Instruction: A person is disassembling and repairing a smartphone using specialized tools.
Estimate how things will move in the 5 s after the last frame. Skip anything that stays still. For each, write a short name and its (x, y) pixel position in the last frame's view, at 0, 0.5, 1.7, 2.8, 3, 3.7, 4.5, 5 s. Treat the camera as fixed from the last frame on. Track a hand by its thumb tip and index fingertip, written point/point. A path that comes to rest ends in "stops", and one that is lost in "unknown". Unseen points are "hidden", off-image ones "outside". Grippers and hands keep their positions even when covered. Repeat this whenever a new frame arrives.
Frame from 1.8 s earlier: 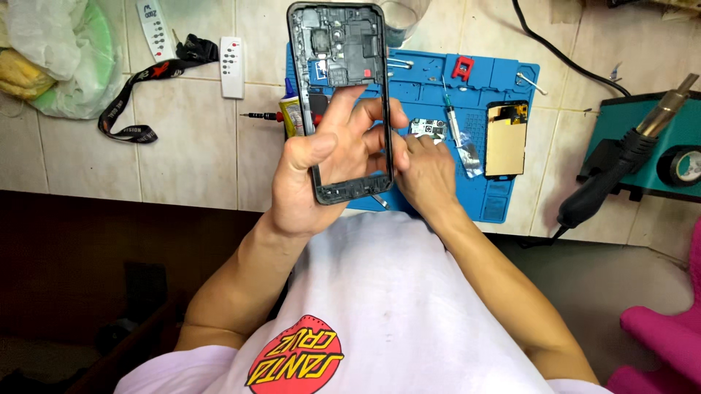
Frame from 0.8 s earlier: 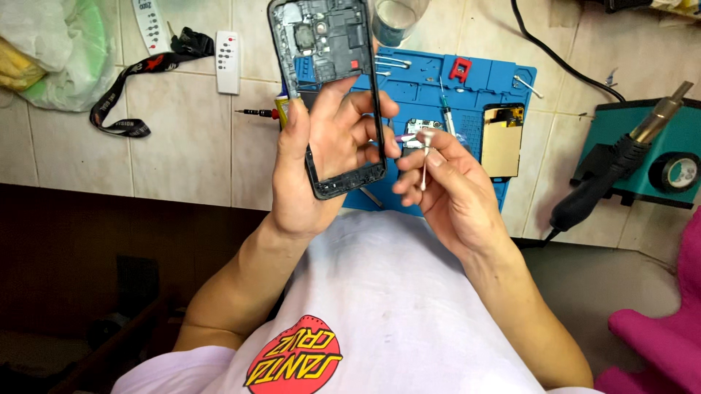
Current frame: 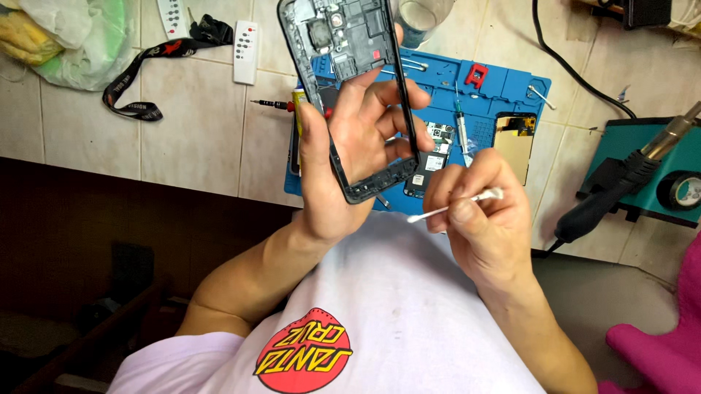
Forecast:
black phone midframe: (350, 98) (341, 76) (360, 94) (365, 94) (352, 92) (349, 92) (365, 82) (375, 80)
white cotton swab: (455, 206) (407, 184) (394, 215) (392, 211) (392, 210) (408, 193) (466, 174) (491, 178)
left hand: (300, 108)/(398, 65) (267, 64)/(376, 11) (310, 121)/(413, 40) (314, 119)/(415, 38) (311, 118)/(415, 92) (302, 123)/(397, 22) (320, 114)/(410, 69) (330, 110)/(425, 86)
right hand: (457, 205)/(464, 199) (398, 184)/(425, 194) (396, 214)/(405, 212) (393, 213)/(400, 210) (394, 210)/(401, 215) (420, 192)/(421, 203) (454, 159)/(453, 168) (465, 164)/(473, 168)

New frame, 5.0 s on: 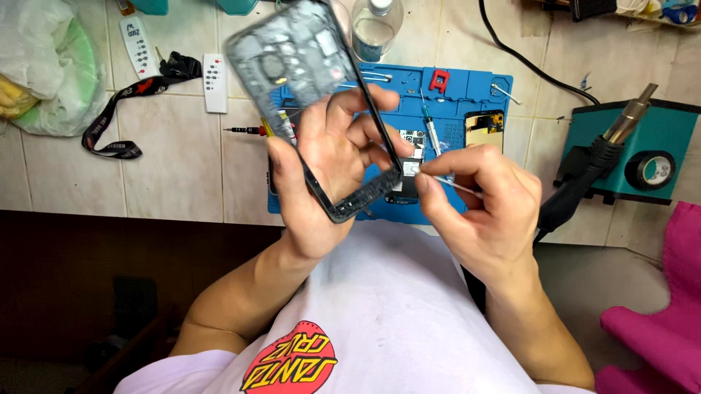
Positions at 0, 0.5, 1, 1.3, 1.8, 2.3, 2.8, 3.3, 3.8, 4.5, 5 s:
black phone midframe: (315, 107) (324, 108) (326, 108) (327, 108) (345, 109) (363, 125) (379, 154) (388, 173) (390, 176) (398, 178) (399, 180)
white cotton swab: (449, 183) (445, 192) (440, 191) (445, 181) (445, 168) (439, 158) (450, 142) (466, 126) stops
left hand: (273, 142)/(368, 106) (274, 129)/(355, 82) (279, 130)/(361, 100) (289, 126)/(338, 59) (314, 130)/(380, 93) (336, 134)/(396, 108) (352, 157)/(398, 121) (356, 170)/(415, 146) (362, 174)/(413, 154) (370, 173)/(421, 155) (370, 174)/(421, 156)
right hand: (424, 172)/(431, 175) (421, 187)/(428, 189) (413, 186)/(422, 192) (419, 174)/(427, 180) (421, 159)/(430, 165) (414, 152)/(431, 164) (425, 130)/(442, 144) (441, 110)/(459, 125) (439, 115)/(455, 127) stops

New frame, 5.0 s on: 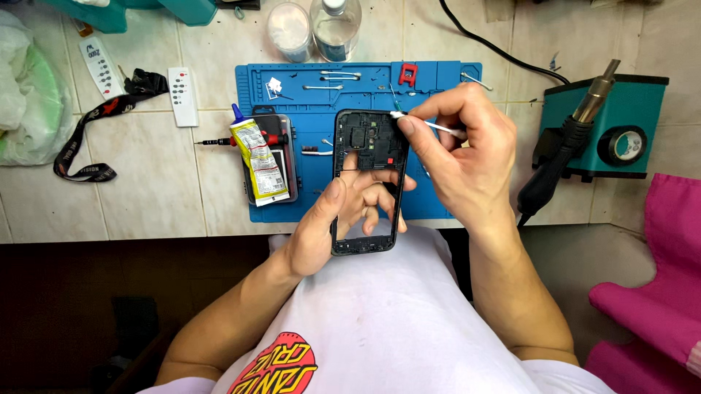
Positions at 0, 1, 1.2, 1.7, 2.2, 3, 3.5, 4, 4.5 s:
white cotton swab: (429, 125) (426, 119) (423, 117) (456, 98) (445, 122) (426, 119) (424, 120) (416, 117) (407, 119)
left hand: (336, 180)/(391, 155) (343, 181)/(396, 158) (348, 182)/(398, 160) (342, 184)/(392, 159) (350, 195)/(395, 162) (354, 190)/(407, 173) (354, 190)/(404, 169) (350, 185)/(399, 164) (359, 189)/(405, 170)
right hand: (407, 115)/(418, 122) (415, 117)/(422, 116) (409, 118)/(415, 118) (453, 109)/(460, 110) (449, 123)/(459, 121) (428, 122)/(445, 122) (423, 120)/(439, 121) (418, 115)/(432, 120) (406, 118)/(417, 122)

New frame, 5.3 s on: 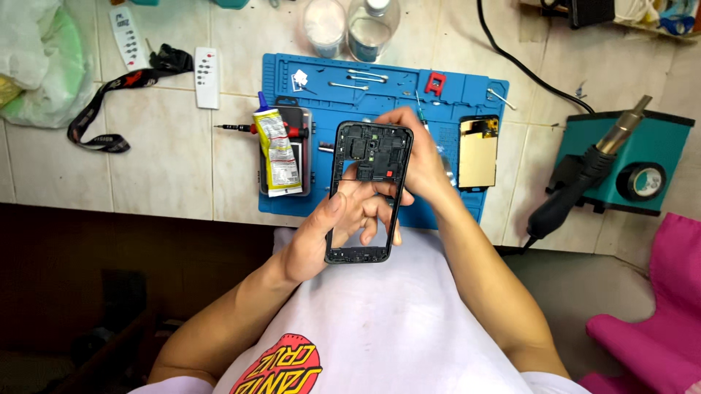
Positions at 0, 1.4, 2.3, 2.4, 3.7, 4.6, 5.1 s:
black phone midframe: (367, 192) (374, 193) (374, 186) (373, 186) (386, 147) (416, 149) (424, 140)
left hand: (340, 197)/(391, 173) (363, 205)/(381, 170) (367, 190)/(383, 169) (365, 184)/(386, 166) (346, 178)/(396, 140) (397, 223)/(398, 227) (402, 234)/(415, 217)
right hand: (384, 146)/(382, 128) (376, 127)/(383, 134) (380, 127)/(383, 136) (391, 130)/(391, 139) (390, 217)/(381, 235) (436, 186)/(430, 227) (441, 181)/(437, 226)

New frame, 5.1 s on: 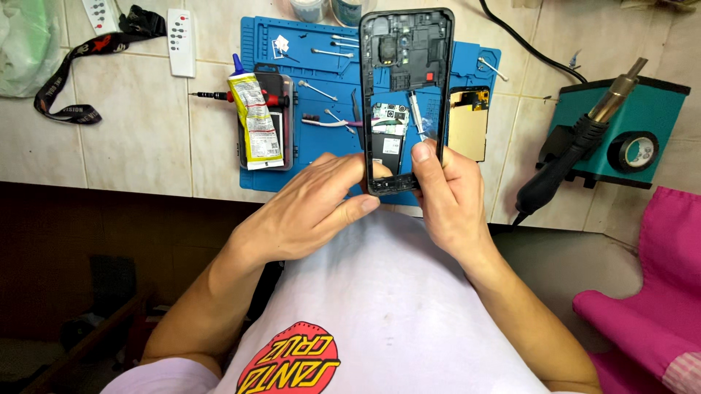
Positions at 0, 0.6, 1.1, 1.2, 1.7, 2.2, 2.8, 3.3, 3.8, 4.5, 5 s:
black phone midframe: (404, 102) (407, 93) (359, 128) (358, 126) (359, 136) (385, 153) (413, 172) (422, 163) (415, 161) (414, 169) (430, 151)
left hand: (377, 198)/(393, 181) (368, 188)/(379, 180) (335, 189)/(344, 202) (334, 190)/(343, 200) (327, 178)/(316, 186) (346, 170)/(328, 181) (349, 182)/(353, 202) (353, 186)/(344, 197) (351, 172)/(347, 183) (353, 171)/(348, 179) (358, 201)/(353, 206)
right hand: (422, 145)/(418, 194) (406, 148)/(419, 195) (369, 163)/(397, 195) (368, 160)/(396, 196) (360, 174)/(393, 208) (406, 154)/(384, 171) (437, 150)/(407, 144) (442, 144)/(433, 134) (433, 140)/(422, 128) (434, 144)/(417, 131) (457, 123)/(436, 110)

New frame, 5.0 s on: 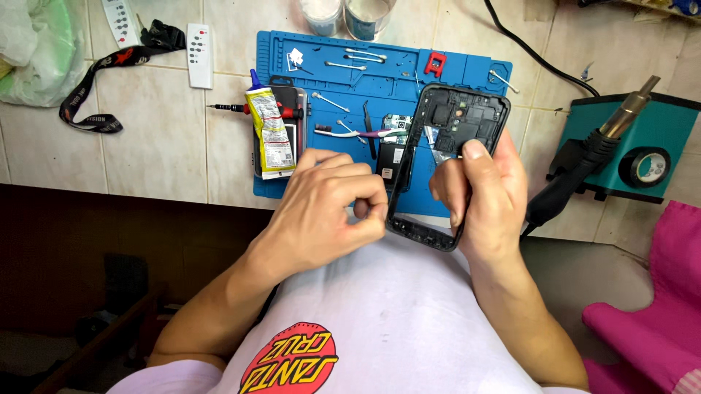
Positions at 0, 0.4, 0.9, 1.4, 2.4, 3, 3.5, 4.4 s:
black phone midframe: (445, 167) (453, 170) (454, 167) (394, 130) (289, 155) (351, 93) (298, 79) (279, 90)
syringe with green needle hub: (418, 92) (418, 92) (418, 92) (418, 92) (418, 92) (426, 104) (507, 167) (392, 174)
left hand: (372, 213)/(367, 219) (380, 221)/(367, 230) (393, 221)/(366, 227) (342, 99)/(399, 116) (238, 123)/(325, 119) (268, 54)/(391, 29) (182, 115)/outside (167, 184)/outside
right hand: (471, 141)/(451, 127) (484, 141)/(464, 138) (481, 143)/(461, 129) (410, 118)/(414, 110) (347, 171)/(365, 188) (420, 110)/(435, 104) (493, 187)/(519, 173) (419, 219)/(411, 212)

